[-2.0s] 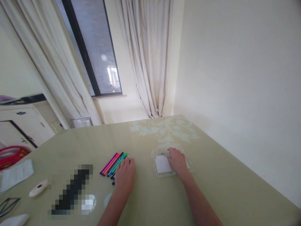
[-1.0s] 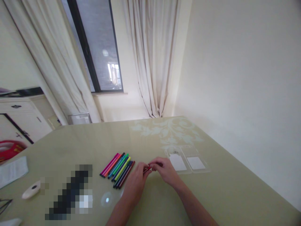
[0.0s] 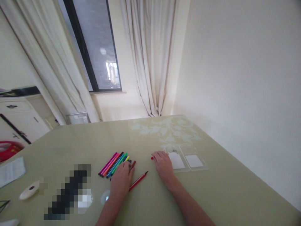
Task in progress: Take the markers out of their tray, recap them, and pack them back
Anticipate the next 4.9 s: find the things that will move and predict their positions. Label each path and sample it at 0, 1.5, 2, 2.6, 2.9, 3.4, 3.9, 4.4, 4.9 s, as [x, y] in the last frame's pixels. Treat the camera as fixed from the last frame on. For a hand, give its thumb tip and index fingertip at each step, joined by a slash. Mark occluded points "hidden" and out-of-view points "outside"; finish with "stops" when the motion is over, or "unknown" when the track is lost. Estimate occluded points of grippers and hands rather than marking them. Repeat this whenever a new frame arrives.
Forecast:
brown marker: [133, 166] [137, 179] stops
dark purple marker: hidden [130, 168] [140, 166] [133, 166] [137, 173] [135, 178] stops
dark green marker: hidden hidden hidden hidden hidden [128, 165] [142, 167] [144, 166] [131, 161]
brown marker cap: [134, 163] hidden hidden [156, 158] stops
dark purple marker cap: hidden hidden [144, 164] [160, 157] [154, 160] hidden hidden hidden [155, 161]
dark green marker cap: hidden hidden hidden hidden hidden [130, 162] [145, 165] [147, 165] [167, 147]
left hand: [132, 168]/[131, 168] [136, 167]/[135, 168] [138, 168]/[139, 168] [134, 165]/[134, 166] [139, 169]/[139, 172] [127, 166]/[127, 166] [140, 168]/[143, 168] [142, 167]/[146, 168] [131, 161]/[134, 164]
right hand: [155, 158]/[151, 156] [155, 158]/[153, 159] [147, 165]/[143, 160] [160, 155]/[157, 156] [156, 161]/[153, 161] [153, 162]/[150, 160] [145, 167]/[144, 164] [148, 165]/[146, 165] [167, 149]/[163, 148]

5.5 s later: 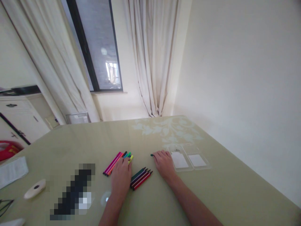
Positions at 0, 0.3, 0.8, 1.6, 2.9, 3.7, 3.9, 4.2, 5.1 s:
yellow marker: [131, 158] [134, 163] [141, 163] [137, 173] stops
dark blue marker: [129, 165] [129, 165] [129, 165] [131, 159] [137, 175] stops
bright green marker: [128, 156] [128, 156] [128, 156] [128, 156] [129, 157] [148, 164] [146, 163] [136, 171] [136, 171]
light blue marker: [120, 165] [120, 165] [120, 165] [120, 165] [120, 165] [120, 165] [120, 165] [125, 157] [136, 160]
yellow marker cap: [132, 158] [134, 161] [158, 154] hidden [154, 157] stops
dark blue marker cap: hidden hidden hidden [131, 158] [167, 156] stops
bright green marker cap: hidden hidden hidden hidden [129, 154] [146, 165] [153, 163] [163, 160] [164, 160]
light blue marker cap: hidden hidden hidden hidden hidden [126, 155] [126, 155] [126, 156] [139, 157]
left hand: [131, 163]/[132, 162] [131, 164]/[130, 165] [136, 163]/[139, 164] [125, 164]/[125, 164] [124, 162]/[124, 163] [141, 166]/[144, 165] [136, 166]/[139, 165] [125, 164]/[124, 168] [132, 163]/[132, 163]
right hand: [155, 156]/[153, 156] [155, 155]/[153, 154] [158, 155]/[155, 154] [153, 158]/[151, 159] [166, 157]/[164, 158] [149, 167]/[145, 163] [159, 158]/[154, 157] [164, 158]/[163, 158] [157, 160]/[155, 153]

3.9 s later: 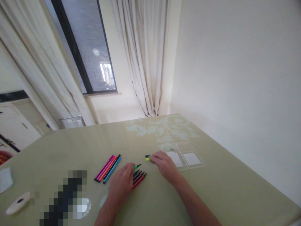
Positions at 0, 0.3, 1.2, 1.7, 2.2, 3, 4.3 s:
bright green marker: [136, 167] [124, 178] stops
light blue marker: [112, 169] [118, 161] [129, 162] [142, 170] [120, 165] [121, 178] [121, 178]
black marker: [111, 168] [111, 168] [111, 168] [111, 168] [111, 168] [135, 164] [121, 168]
orange marker: [108, 169] [108, 169] [108, 169] [108, 169] [108, 169] [108, 169] [112, 161]
bright green marker cap: [148, 164] [157, 160] stops
light blue marker cap: [119, 158] [119, 159] [134, 159] [145, 169] [146, 160] hidden [145, 160]
black marker cap: hidden hidden hidden [119, 156] [119, 156] [143, 161] [159, 161]
left hand: [130, 168]/[134, 167] [119, 168]/[118, 172] [126, 166]/[126, 166] [137, 170]/[136, 175] [119, 165]/[118, 165] [128, 166]/[130, 165] [116, 168]/[115, 173]
right hand: [153, 159]/[149, 158] [159, 158]/[158, 159] [151, 161]/[150, 155] [146, 168]/[144, 167] [148, 161]/[147, 162] [144, 165]/[142, 157] [158, 163]/[157, 164]

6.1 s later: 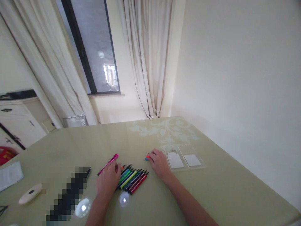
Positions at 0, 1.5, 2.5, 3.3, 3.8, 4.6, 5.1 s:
orange marker: [122, 167] [118, 174] stops
pink marker: [113, 159] [114, 164] [110, 178] stops
magenta marker: [108, 164] [108, 164] [129, 161] [113, 166] [114, 168] [114, 171] [114, 171]
pink marker cap: hidden [152, 154] hidden [139, 159] stops
magenta marker cap: [116, 156] [116, 156] [137, 160] [143, 152] [143, 155] stops
left hand: [119, 164]/[117, 168] [113, 163]/[112, 167] [126, 162]/[128, 161] [112, 165]/[109, 169] [119, 162]/[119, 165] [168, 194]/[172, 179] [139, 170]/[139, 173]
right hand: [149, 156]/[147, 157] [152, 153]/[150, 152] [137, 161]/[135, 158] [144, 154]/[142, 153] [145, 153]/[143, 153] [165, 149]/[159, 150] [161, 154]/[159, 155]

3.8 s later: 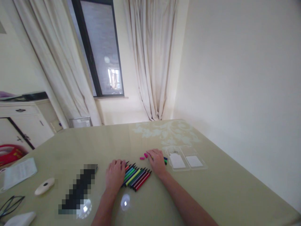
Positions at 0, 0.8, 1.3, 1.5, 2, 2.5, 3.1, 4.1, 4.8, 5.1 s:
red marker: [143, 181] [143, 181] [143, 181] [147, 177] [151, 173] [148, 162] [147, 164] [161, 190] [159, 193] [159, 193]
dark purple marker: [140, 178] [140, 178] [140, 178] [140, 178] [140, 178] [140, 178] [140, 178] [140, 178] [144, 174] [145, 167]
red marker cap: [159, 157] [159, 157] [159, 157] [159, 157] [160, 158] [158, 155] [153, 161] [169, 188] stops
left hand: [123, 162]/[123, 165] [170, 193]/[174, 179] [143, 170]/[142, 173] [146, 176]/[144, 178] [149, 176]/[146, 180] [146, 165]/[146, 165] [146, 166]/[148, 166] [158, 195]/[160, 192] [143, 175]/[141, 177] [145, 169]/[145, 171]
right hand: [148, 153]/[146, 154] [168, 150]/[162, 151] [163, 155]/[162, 156] [163, 159]/[158, 157] [161, 159]/[159, 160] [157, 158]/[155, 157] [154, 162]/[153, 162] [157, 165]/[156, 164] [155, 164]/[153, 162] [155, 161]/[153, 160]

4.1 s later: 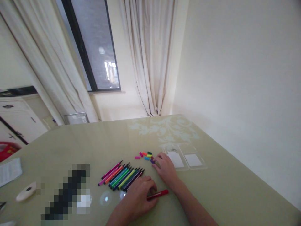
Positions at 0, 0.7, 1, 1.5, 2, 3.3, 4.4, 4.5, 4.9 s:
dark purple marker: [133, 180] [139, 174] [140, 168] [142, 168] [144, 169] [151, 197] stops
light blue marker: [119, 176] hidden hidden hidden hidden [126, 167] [142, 167] [142, 168] [143, 170]
dark purple marker cap: [153, 161] [149, 162] [150, 161] [150, 160] [148, 166] [161, 192] stops
light blue marker cap: [147, 159] [147, 159] [147, 159] [147, 159] [147, 159] [152, 160] [145, 165] [146, 166] [146, 168]
left hand: [153, 197]/[156, 194] [138, 175]/[136, 177] [140, 169]/[140, 170] [141, 168]/[142, 170] [143, 168]/[145, 170] [123, 166]/[124, 168] [141, 167]/[143, 166] [142, 168]/[143, 169] [144, 170]/[144, 173]
right hand: [154, 163]/[153, 162] [152, 163]/[150, 161] [151, 161]/[149, 159] [152, 160]/[150, 158] [150, 164]/[148, 163] [153, 161]/[150, 160] [147, 165]/[145, 163] [147, 165]/[146, 164] [147, 165]/[146, 165]

